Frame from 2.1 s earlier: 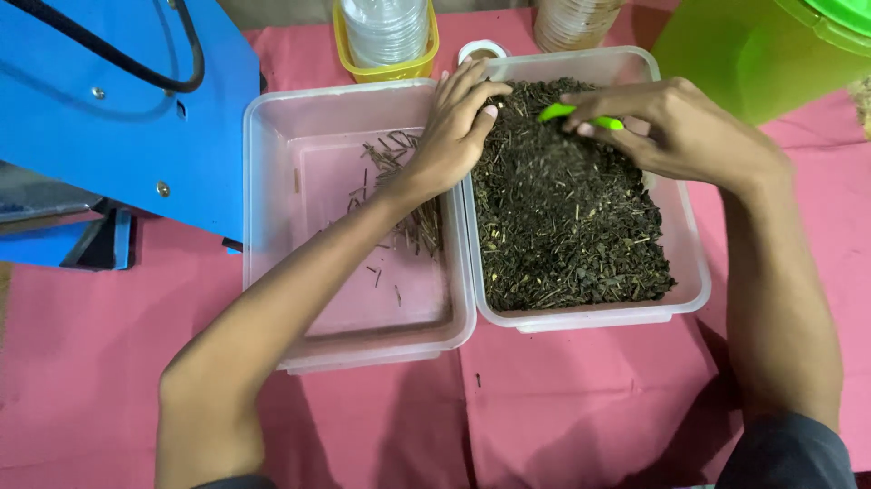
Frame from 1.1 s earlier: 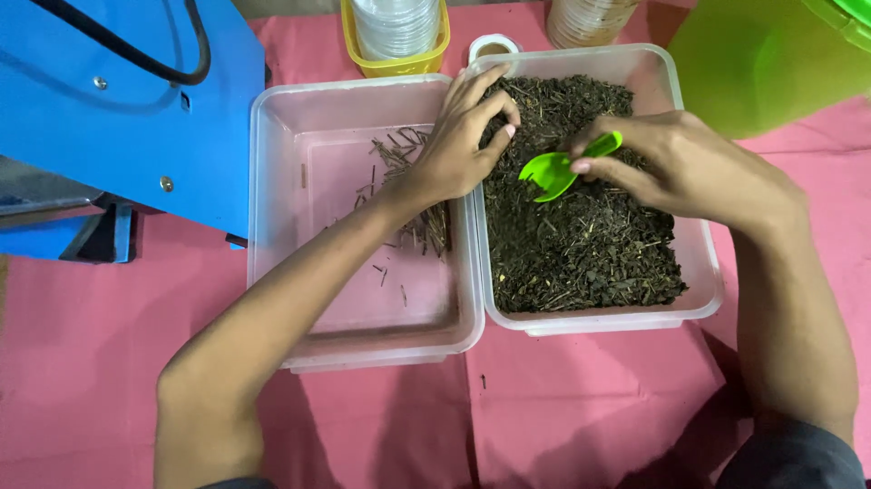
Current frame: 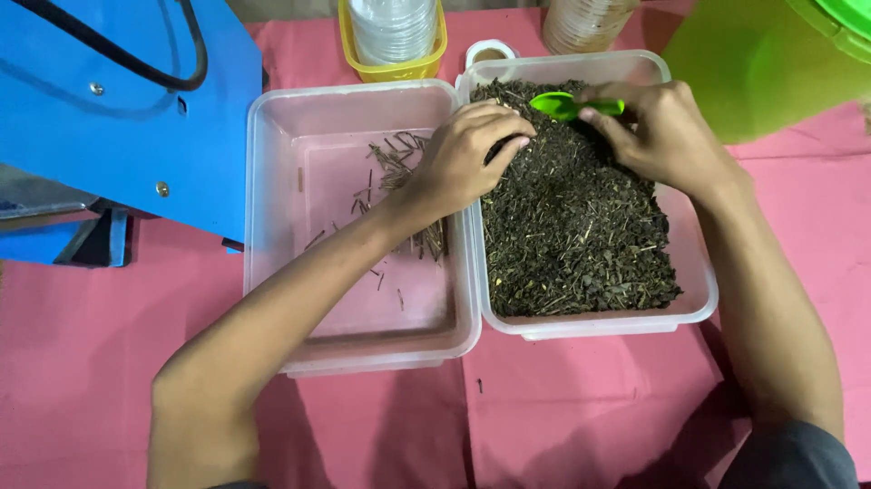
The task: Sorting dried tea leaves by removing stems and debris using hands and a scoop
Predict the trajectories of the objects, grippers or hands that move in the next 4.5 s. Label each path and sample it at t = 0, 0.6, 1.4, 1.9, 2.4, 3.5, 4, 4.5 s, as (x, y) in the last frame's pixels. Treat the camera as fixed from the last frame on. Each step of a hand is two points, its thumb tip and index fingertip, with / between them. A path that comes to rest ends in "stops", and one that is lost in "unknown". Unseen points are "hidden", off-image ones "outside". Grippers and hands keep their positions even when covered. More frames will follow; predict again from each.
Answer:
green plastic scoop: (572, 106) (626, 116) (604, 128) stops
left hand: (527, 141)/(535, 131) (515, 128)/(522, 125) (516, 135)/(524, 130) (518, 135)/(526, 131) (518, 137)/(527, 132) (518, 139)/(526, 134) (530, 144)/(535, 140) (531, 150)/(537, 134)
right hand: (586, 118)/(577, 105) (648, 121)/(632, 101) (603, 134)/(621, 33) (556, 178)/(553, 166) (638, 206)/(622, 210) (630, 208)/(599, 190) (603, 182)/(593, 177) (553, 147)/(553, 131)

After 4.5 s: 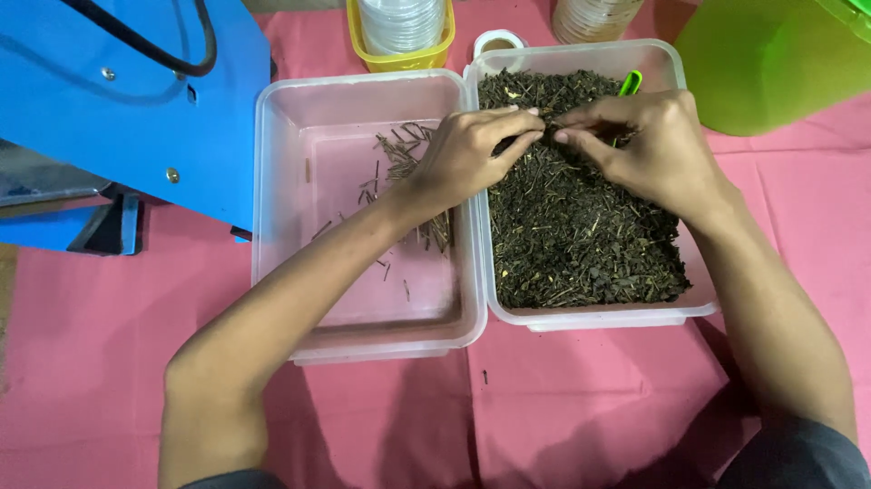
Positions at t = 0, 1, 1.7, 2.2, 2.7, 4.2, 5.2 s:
green plastic scoop: (629, 87) (629, 87) (629, 87) (607, 115) (629, 87) (690, 119) (661, 139)
thin brown tea stem: (551, 126) (531, 143) (426, 156) hidden hidden hidden hidden
left hand: (539, 140)/(545, 124) (523, 148)/(522, 136) (420, 165)/(418, 149) (491, 158)/(492, 150) (512, 148)/(527, 141) (546, 132)/(553, 113) (538, 115)/(537, 84)
right hand: (561, 137)/(561, 120) (537, 158)/(529, 135) (436, 165)/(420, 158) (592, 142)/(627, 145) (619, 63)/(653, 85) (686, 78)/(730, 107) (629, 99)/(674, 151)

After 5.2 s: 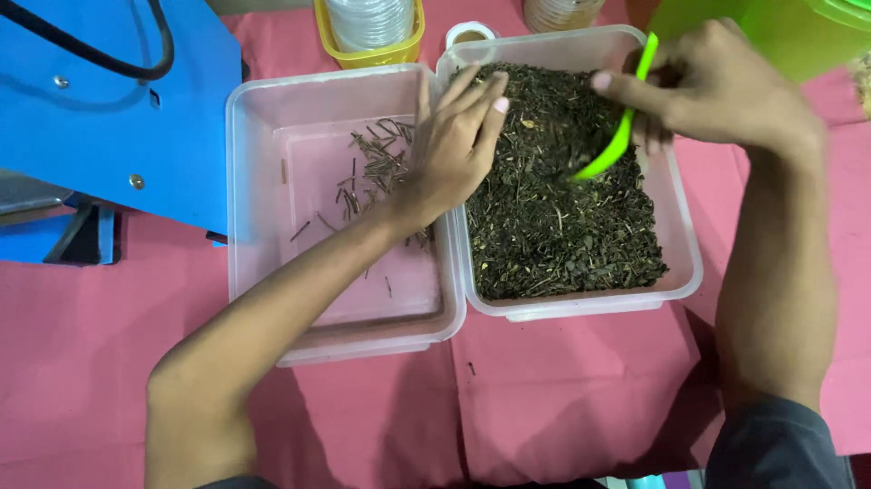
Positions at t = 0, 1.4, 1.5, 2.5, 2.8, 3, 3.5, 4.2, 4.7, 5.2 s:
green plastic scoop: (625, 125) (571, 193) (555, 200) (552, 161) (547, 158) (509, 184) (566, 119) (619, 158) (583, 111) (577, 93)
left hand: (506, 106)/(506, 75) (465, 126)/(494, 61) (460, 134)/(505, 79) (477, 108)/(508, 81) (471, 107)/(507, 79) (473, 110)/(512, 88) (468, 114)/(506, 95) (500, 137)/(518, 96) (506, 140)/(517, 125) (499, 134)/(522, 121)
right hand: (594, 86)/(641, 137) (587, 202)/(571, 197) (568, 210)/(558, 210) (574, 165)/(578, 173) (570, 155)/(606, 184) (527, 185)/(555, 196) (595, 109)/(609, 137) (646, 151)/(640, 151) (586, 122)/(588, 97) (603, 101)/(589, 80)

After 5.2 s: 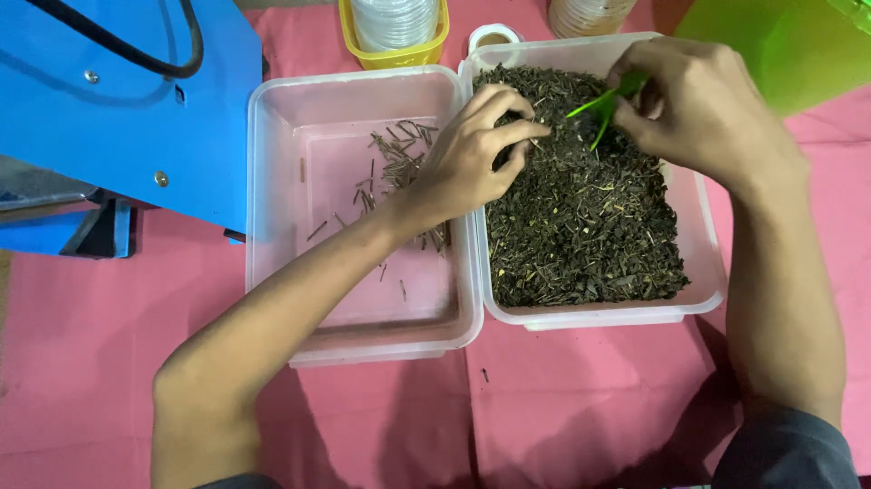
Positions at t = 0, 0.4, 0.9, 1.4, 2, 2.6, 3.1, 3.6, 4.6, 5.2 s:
green plastic scoop: (606, 103) (591, 86) (591, 86) (591, 86) (591, 86) (591, 86) (591, 86) (591, 86) (578, 108) (641, 73)
left hand: (523, 142)/(548, 130) (536, 168)/(540, 152) (535, 149)/(544, 145) (528, 150)/(552, 139) (547, 158)/(554, 149) (545, 159)/(550, 147) (542, 151)/(546, 139) (540, 150)/(539, 149) (537, 149)/(539, 146) (548, 163)/(543, 149)
right hand: (631, 112)/(618, 90) (606, 117)/(606, 3) (620, 143)/(626, 128) (607, 163)/(591, 171) (607, 140)/(593, 137) (564, 150)/(554, 153) (562, 145)/(549, 143) (550, 149)/(547, 144) (573, 113)/(581, 107) (642, 69)/(651, 64)

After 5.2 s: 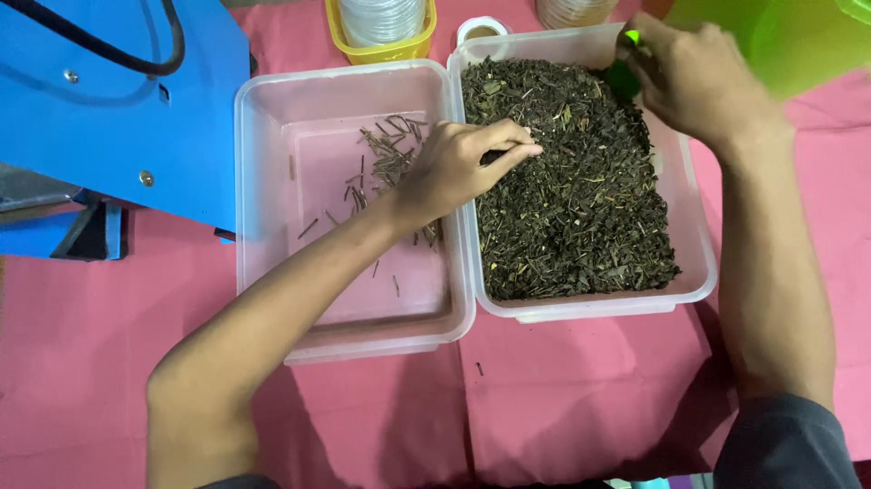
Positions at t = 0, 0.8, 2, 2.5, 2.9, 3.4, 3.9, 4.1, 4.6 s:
green plastic scoop: (627, 62) (604, 76) (638, 105) stops
thin brown tea stem: (535, 143) (534, 124) hidden hidden hidden hidden hidden hidden hidden
small bunch of tea stems: hidden hidden hidden hidden hidden hidden (565, 105) (547, 125) (523, 107)
left hand: (535, 155)/(530, 141) (529, 136)/(537, 128) (509, 133)/(534, 111) (522, 127)/(542, 110) (494, 131)/(517, 126) (513, 152)/(514, 135) (505, 131)/(529, 112) (548, 145)/(535, 124) (514, 119)/(517, 122)
right hand: (630, 59)/(639, 54) (590, 68)/(603, 63) (576, 144)/(563, 95) (593, 116)/(559, 98) (593, 167)/(589, 149) (582, 152)/(563, 121) (573, 113)/(573, 97) (559, 132)/(555, 112) (602, 95)/(579, 68)

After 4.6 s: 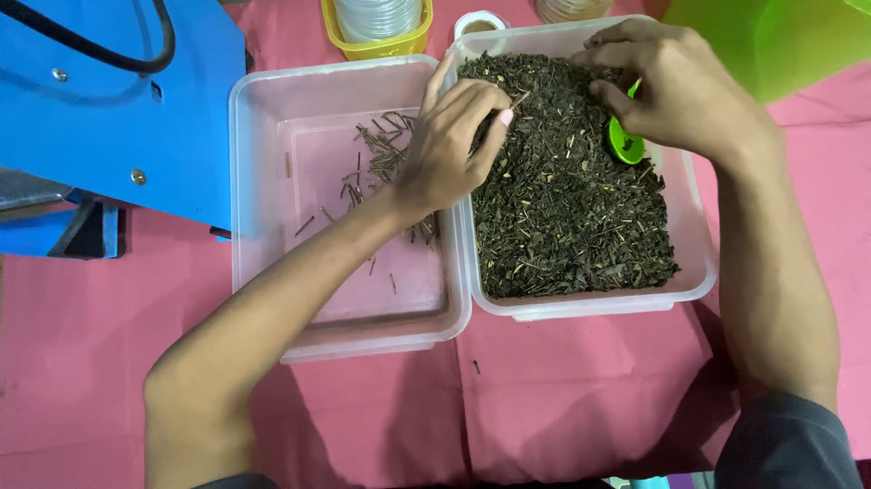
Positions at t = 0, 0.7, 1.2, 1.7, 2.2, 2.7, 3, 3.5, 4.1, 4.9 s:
small bunch of tea stems: (517, 102) (501, 104) (527, 118) (501, 105) (517, 106) (516, 112) (521, 115) (523, 119) (541, 123) (529, 127)
left hand: (508, 114)/(512, 117) (487, 104)/(490, 120) (519, 123)/(521, 118) (487, 103)/(493, 113) (510, 116)/(514, 109) (511, 116)/(519, 112) (520, 125)/(524, 115) (518, 121)/(520, 111) (524, 144)/(535, 126) (527, 139)/(533, 127)
right hand: (598, 90)/(575, 62) (576, 100)/(571, 90) (592, 130)/(576, 117) (533, 180)/(501, 151) (583, 131)/(569, 126) (563, 141)/(555, 135) (564, 119)/(553, 106) (548, 146)/(537, 121) (564, 123)/(563, 116) (546, 131)/(541, 123)

